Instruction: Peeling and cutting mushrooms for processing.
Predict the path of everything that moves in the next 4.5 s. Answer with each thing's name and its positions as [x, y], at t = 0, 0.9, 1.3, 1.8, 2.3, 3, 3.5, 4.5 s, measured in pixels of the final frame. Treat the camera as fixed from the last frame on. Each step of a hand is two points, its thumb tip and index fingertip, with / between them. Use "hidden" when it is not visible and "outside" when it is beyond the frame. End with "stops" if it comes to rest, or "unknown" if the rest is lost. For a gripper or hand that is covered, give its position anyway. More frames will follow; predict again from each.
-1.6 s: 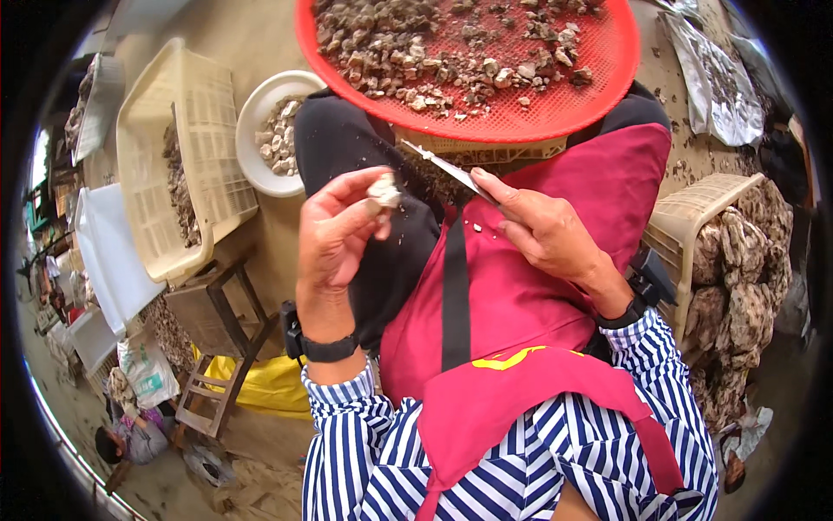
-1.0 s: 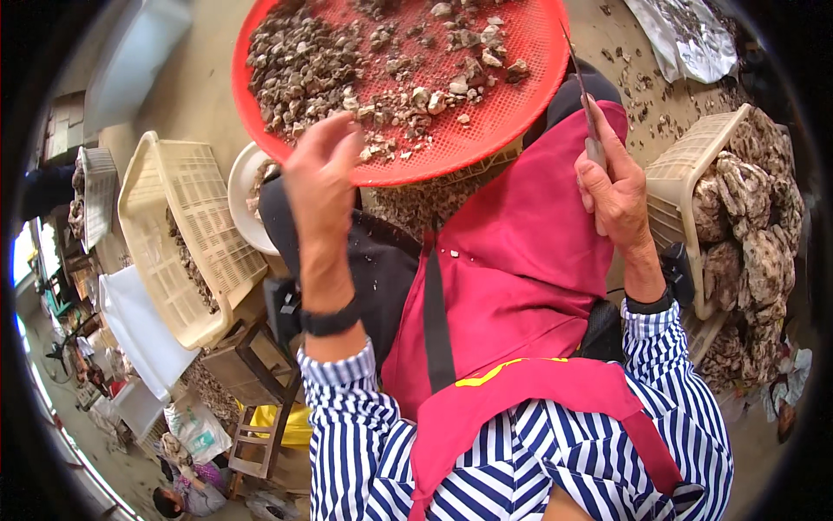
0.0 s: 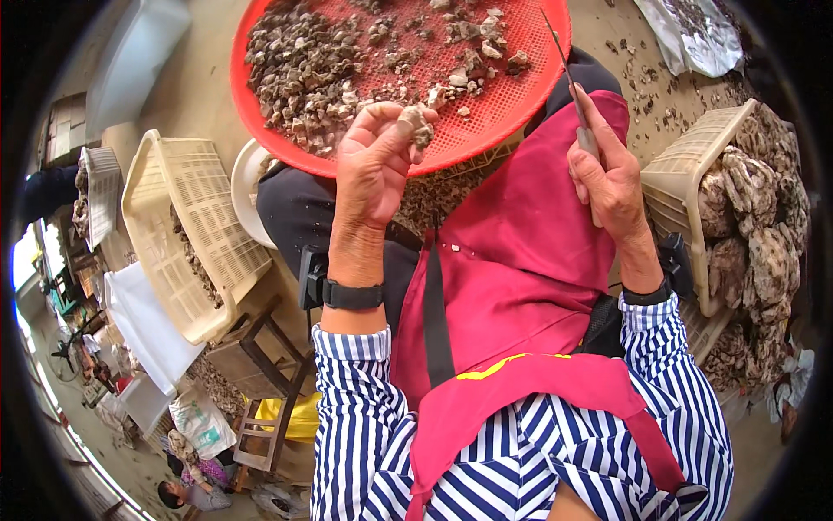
paring knife: [581, 115] [494, 137] [503, 140] [496, 151] [468, 153] [442, 222] [430, 223] [431, 226]
gray-white mushroom chunk: [415, 124] [461, 191] [456, 195] [434, 193] [407, 201] [384, 208] [398, 213] [403, 215]
small brown mushroom fragment: hidden hidden [478, 188] [470, 192] [451, 197] hidden hidden hidden
left hand: [402, 122]/[397, 104] [461, 188]/[463, 177] [452, 199]/[457, 178] [432, 201]/[427, 171] [404, 213]/[398, 185] [381, 221]/[370, 199] [393, 226]/[383, 208] [393, 227]/[392, 202]
right hand: [579, 159]/[571, 101] [483, 193]/[490, 102] [487, 190]/[495, 103] [472, 193]/[487, 103] [463, 206]/[455, 126] [491, 247]/[446, 201] [479, 257]/[435, 209] [479, 260]/[435, 208]

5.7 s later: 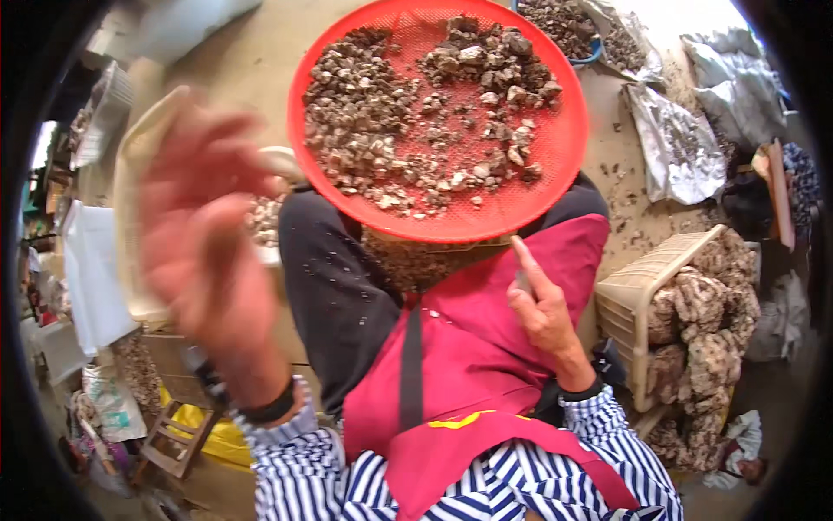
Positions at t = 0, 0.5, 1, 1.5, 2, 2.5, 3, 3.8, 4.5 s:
paring knife: [518, 267] [511, 250] [515, 258] [595, 236] [589, 238] [542, 237] [444, 284] [411, 297] [422, 305]
small brown-white mushroom piece: hidden hidden hidden hidden hidden [403, 196] [399, 249] [406, 301] [397, 290]
right hand: [512, 296]/[513, 243] [513, 292]/[514, 243] [511, 294]/[513, 243] [580, 258]/[596, 218] [576, 260]/[588, 220] [536, 261]/[544, 210] [473, 325]/[453, 273] [431, 334]/[418, 271] [450, 343]/[428, 283]

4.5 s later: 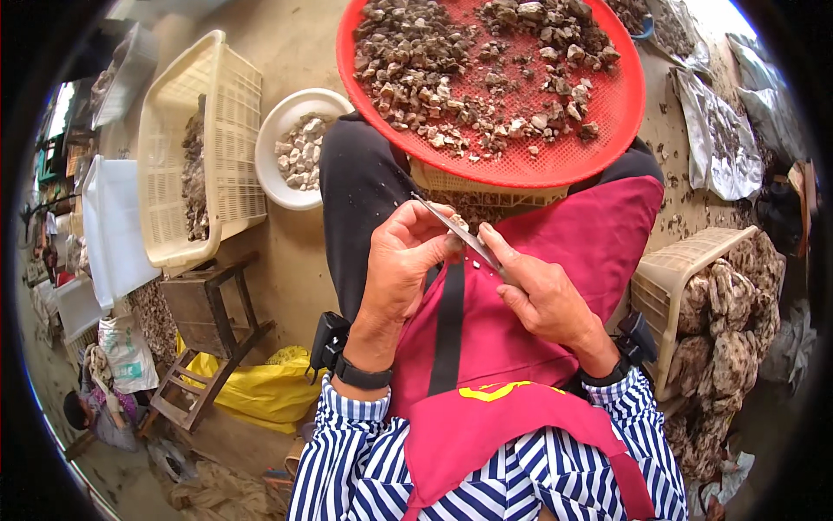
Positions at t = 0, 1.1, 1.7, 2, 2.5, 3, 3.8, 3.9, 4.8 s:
paring knife: [479, 247] [499, 221] [499, 157] [509, 159] [508, 186] [502, 167] [455, 113] [451, 114] [512, 216]
small brown-white mushroom piece: [457, 227] [457, 227] [444, 227] [443, 226] [435, 217] [436, 218] [433, 215] [430, 215] [424, 203]
left hand: [459, 235]/[451, 211] [453, 242]/[447, 215] [441, 239]/[438, 212] [440, 238]/[437, 211] [427, 228]/[429, 201] [427, 224]/[429, 203] [427, 221]/[427, 201] [424, 221]/[424, 201] [420, 213]/[415, 194]
right hand: [502, 294]/[489, 224] [511, 260]/[490, 205] [497, 177]/[495, 143] [505, 179]/[501, 150] [513, 215]/[504, 175] [501, 195]/[495, 153] [484, 142]/[456, 95] [483, 136]/[450, 96] [524, 249]/[504, 190]

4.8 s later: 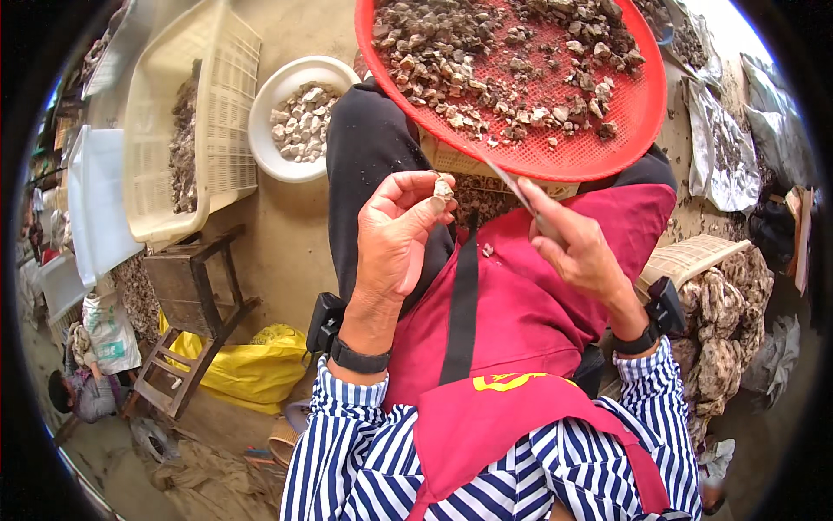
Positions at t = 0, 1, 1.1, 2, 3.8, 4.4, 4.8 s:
paring knife: [531, 208] [491, 221] [498, 222] [499, 231] [499, 209] [496, 220] [493, 207]
small brown-white mushroom piece: [444, 188] [469, 202] [471, 210] [461, 200] [444, 208] [443, 201] [433, 194]
left hand: [439, 198]/[433, 177] [467, 225]/[453, 196] [470, 226]/[458, 199] [455, 207]/[453, 194] [444, 208]/[442, 196] [437, 201]/[435, 181] [429, 194]/[427, 177]
right hand: [539, 243]/[527, 181] [515, 270]/[500, 211] [515, 267]/[503, 205] [520, 269]/[514, 210] [508, 258]/[516, 199] [504, 259]/[502, 203] [496, 244]/[497, 187]

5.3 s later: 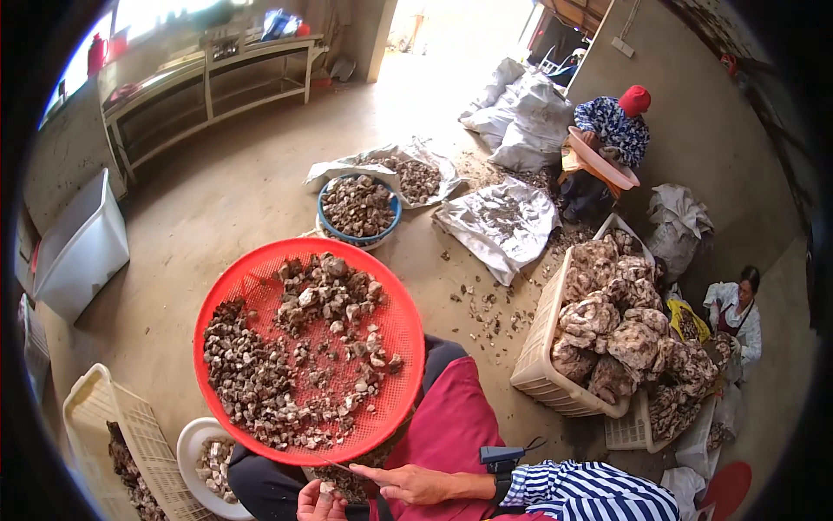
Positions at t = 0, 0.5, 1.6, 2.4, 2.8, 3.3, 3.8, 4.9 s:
paring knife: [364, 475] [379, 462] [376, 478] [385, 482] [384, 485] [375, 474] [388, 487] [385, 483]
small brown-white mushroom piece: [327, 487] [355, 480] [356, 486] [355, 475] [340, 481] [357, 484] [348, 487] [341, 481]
left hand: [324, 491]/[317, 481] [351, 481]/[345, 472] [351, 491]/[345, 479] [356, 479]/[349, 470] [338, 487]/[332, 478] [354, 491]/[350, 481] [344, 494]/[338, 484] [333, 489]/[328, 480]
right hand: [383, 493]/[354, 464] [403, 483]/[375, 450] [406, 495]/[377, 468] [418, 494]/[385, 474] [421, 495]/[384, 476] [406, 486]/[375, 467] [420, 495]/[385, 480] [420, 492]/[382, 476]

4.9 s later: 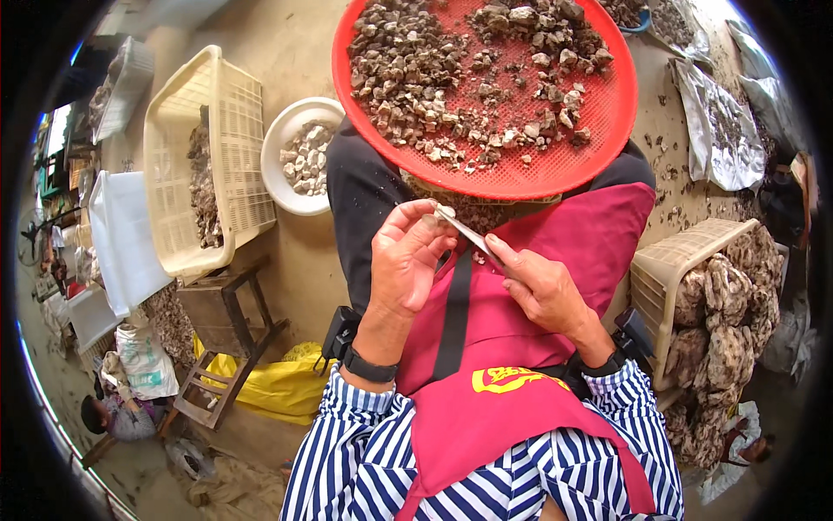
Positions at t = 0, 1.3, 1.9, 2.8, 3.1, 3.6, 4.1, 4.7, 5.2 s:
paring knife: [485, 247] [470, 253] [456, 254] [466, 258] [461, 251] [463, 246] [471, 259] stops
small brown-white mushroom piece: [444, 214] [431, 226] [426, 232] [434, 237] [439, 245] [443, 252] [438, 243] [431, 238] [433, 236]
left hand: [429, 218]/[430, 204] [418, 233]/[416, 224] [416, 237]/[416, 224] [432, 245]/[424, 230] [439, 250]/[433, 235] [437, 253]/[436, 242] [421, 243]/[428, 234] [418, 241]/[425, 228] [417, 238]/[429, 226]
right hand: [509, 284]/[492, 238] [499, 289]/[479, 244] [487, 289]/[462, 245] [494, 294]/[472, 250] [492, 288]/[469, 241] [494, 286]/[473, 237] [501, 296]/[477, 250] [504, 287]/[483, 250] [503, 295]/[482, 257]

